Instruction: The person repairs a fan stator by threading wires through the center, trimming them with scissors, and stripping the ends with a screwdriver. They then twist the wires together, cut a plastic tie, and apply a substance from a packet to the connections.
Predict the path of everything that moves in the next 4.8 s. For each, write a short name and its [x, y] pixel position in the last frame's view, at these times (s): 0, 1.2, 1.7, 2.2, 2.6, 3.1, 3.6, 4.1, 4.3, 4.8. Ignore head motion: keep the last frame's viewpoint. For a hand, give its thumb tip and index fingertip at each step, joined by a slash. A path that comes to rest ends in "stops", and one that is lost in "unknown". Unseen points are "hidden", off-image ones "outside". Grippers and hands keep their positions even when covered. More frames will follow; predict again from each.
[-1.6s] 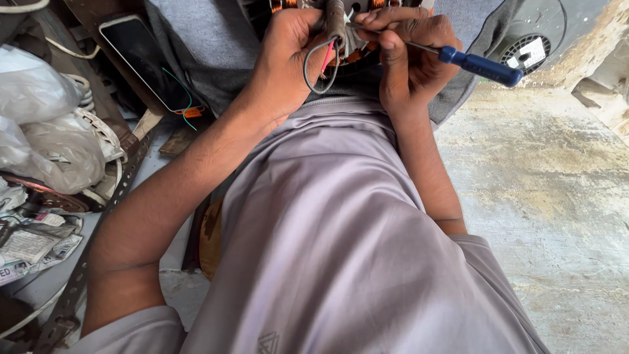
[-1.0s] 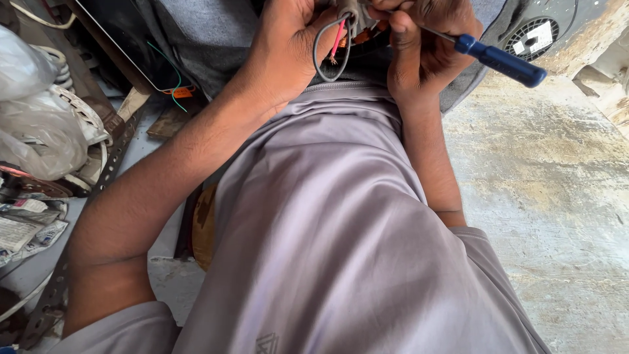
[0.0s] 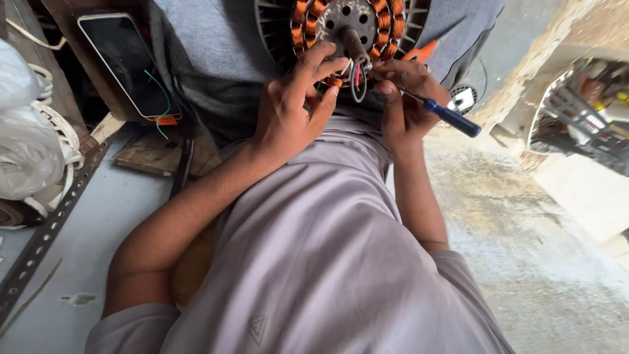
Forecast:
blue-handled screwdriver: [438, 109] [472, 68] [460, 95] [474, 128] outside hidden hidden hidden hidden hidden
orange-handled scissors: [419, 53] [419, 53] [419, 53] [419, 53] [419, 53] [419, 53] [419, 53] [414, 58] [412, 73] [382, 118]
fan stator with copper coils: [348, 22] [346, 34] [347, 33] [346, 39] [353, 34] [349, 36] [347, 39] [355, 35] stops
left hand: [334, 88]/[328, 45] [338, 98]/[349, 69] [324, 97]/[319, 78] [349, 71]/[342, 66] [350, 70]/[345, 70] [346, 75]/[340, 69] [343, 77]/[341, 72] [346, 74]/[345, 66] [347, 73]/[345, 65] [351, 75]/[344, 66]
right hand: [383, 84]/[391, 85] [458, 67]/[443, 71] [418, 74]/[407, 77] [428, 131]/[418, 114] [516, 52]/[488, 61] unknown

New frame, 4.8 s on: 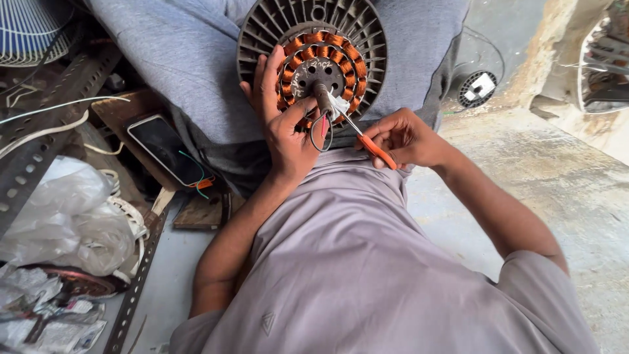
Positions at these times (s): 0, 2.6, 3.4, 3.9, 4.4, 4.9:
orange-handled scissors: [364, 140] hidden hidden hidden hidden [395, 220]
short red and black wire bundle: [322, 133] [356, 111] [329, 119] [348, 103] [357, 96] [368, 98]
fan stator with copper coils: [320, 78] [340, 62] [318, 75] stops
left hand: [328, 111]/[321, 104] [341, 102]/[330, 62] [332, 144]/[326, 115] [344, 115]/[348, 111] [352, 111]/[360, 99] [359, 110]/[365, 99]
right hand: [380, 161]/[361, 143] outside [336, 120]/[339, 110] unknown

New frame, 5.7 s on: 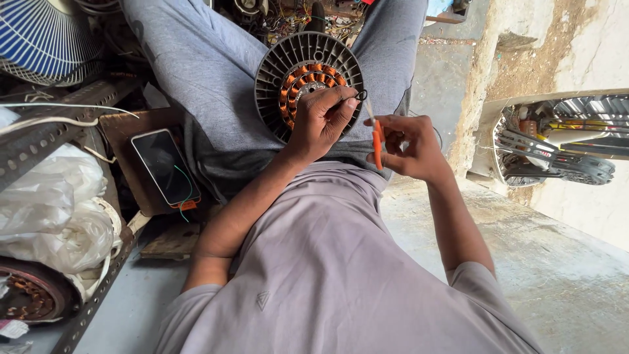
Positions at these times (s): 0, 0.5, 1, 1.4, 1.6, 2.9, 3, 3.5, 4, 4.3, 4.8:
orange-handled scissors: [375, 130] [372, 122] [373, 119] [380, 119] [379, 119] [390, 124] [391, 122] [392, 123] [395, 127] [394, 127] [393, 114]
left hand: [353, 99]/[356, 96] [357, 101]/[361, 95] [360, 100]/[360, 110] [358, 105]/[347, 124] [361, 105]/[363, 116] [365, 109]/[370, 114] [366, 110]/[370, 117] [365, 110]/[370, 115] [365, 110]/[369, 114] [364, 111]/[368, 116] [363, 106]/[369, 112]
right hand: [369, 157]/[368, 126] [373, 149]/[370, 118] [379, 144]/[378, 118] [392, 135]/[387, 122] [386, 142]/[390, 130] [395, 152]/[390, 129] [399, 148]/[393, 129] [402, 146]/[393, 126] [405, 155]/[390, 130] [399, 155]/[392, 132] [405, 133]/[393, 116]

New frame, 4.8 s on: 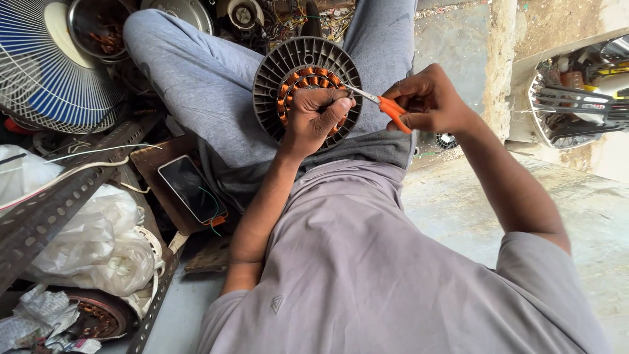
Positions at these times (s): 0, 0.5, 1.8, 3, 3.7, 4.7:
orange-handled scissors: [382, 103] [490, 70] [372, 118] [372, 112] [455, 79] [389, 110]
short red and black wire bundle: [348, 92] [343, 106] [340, 95] [344, 98] stops
left hand: [345, 102]/[354, 106] [342, 110]/[351, 113] [346, 97]/[345, 93] [345, 103]/[345, 115] stops
right hand: [397, 120]/[383, 105] [484, 70]/[475, 68] [385, 141]/[378, 122] [384, 127]/[379, 105] [439, 97]/[434, 82] [384, 120]/[383, 107]

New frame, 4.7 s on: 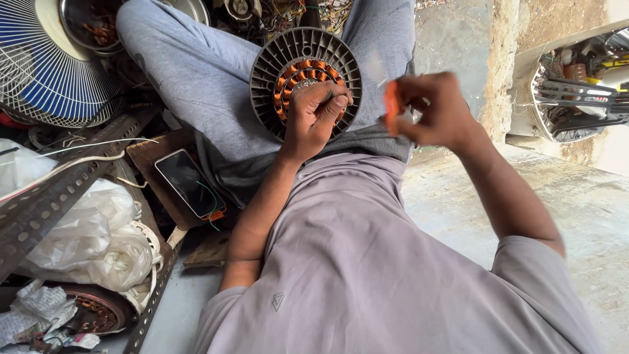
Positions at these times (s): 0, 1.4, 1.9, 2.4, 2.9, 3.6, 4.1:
orange-handled scissors: [390, 100] [360, 109] [367, 99] [362, 104] [420, 70] [354, 126] [357, 119]
short red and black wire bundle: [345, 92] [335, 84] [339, 82] [337, 86] [333, 89] [326, 101] [332, 96]
left hand: [345, 95]/[345, 104] [337, 87]/[339, 84] [341, 85]/[343, 90] [340, 89]/[345, 100] [335, 93]/[343, 102] [332, 105]/[325, 100] [334, 102]/[330, 95]
right hand: [385, 111]/[384, 98] [365, 135]/[363, 106] [376, 119]/[381, 107] [373, 124]/[368, 99] [405, 83]/[408, 77] [363, 148]/[362, 123] [365, 147]/[362, 121]

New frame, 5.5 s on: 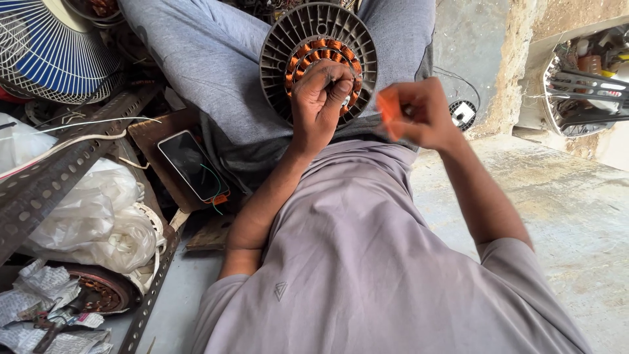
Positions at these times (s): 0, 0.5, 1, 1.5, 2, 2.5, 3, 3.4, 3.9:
orange-handled scissors: [387, 106] [411, 91] [379, 100] [377, 96] [396, 105] [376, 97] [375, 99] [381, 98] [381, 96]
left hand: [347, 82]/[351, 80] [354, 84]/[356, 76] [359, 77]/[360, 78] [356, 76]/[359, 81] [353, 75]/[360, 78] [355, 75]/[359, 85] [356, 76]/[361, 82] [357, 76]/[361, 88] [357, 76]/[360, 90]
right hand: [381, 121]/[381, 105] [407, 104]/[416, 76] [387, 131]/[383, 94] [388, 120]/[384, 93] [394, 123]/[397, 104] [381, 122]/[381, 93] [382, 126]/[384, 99] [400, 113]/[390, 98] [396, 119]/[389, 99]

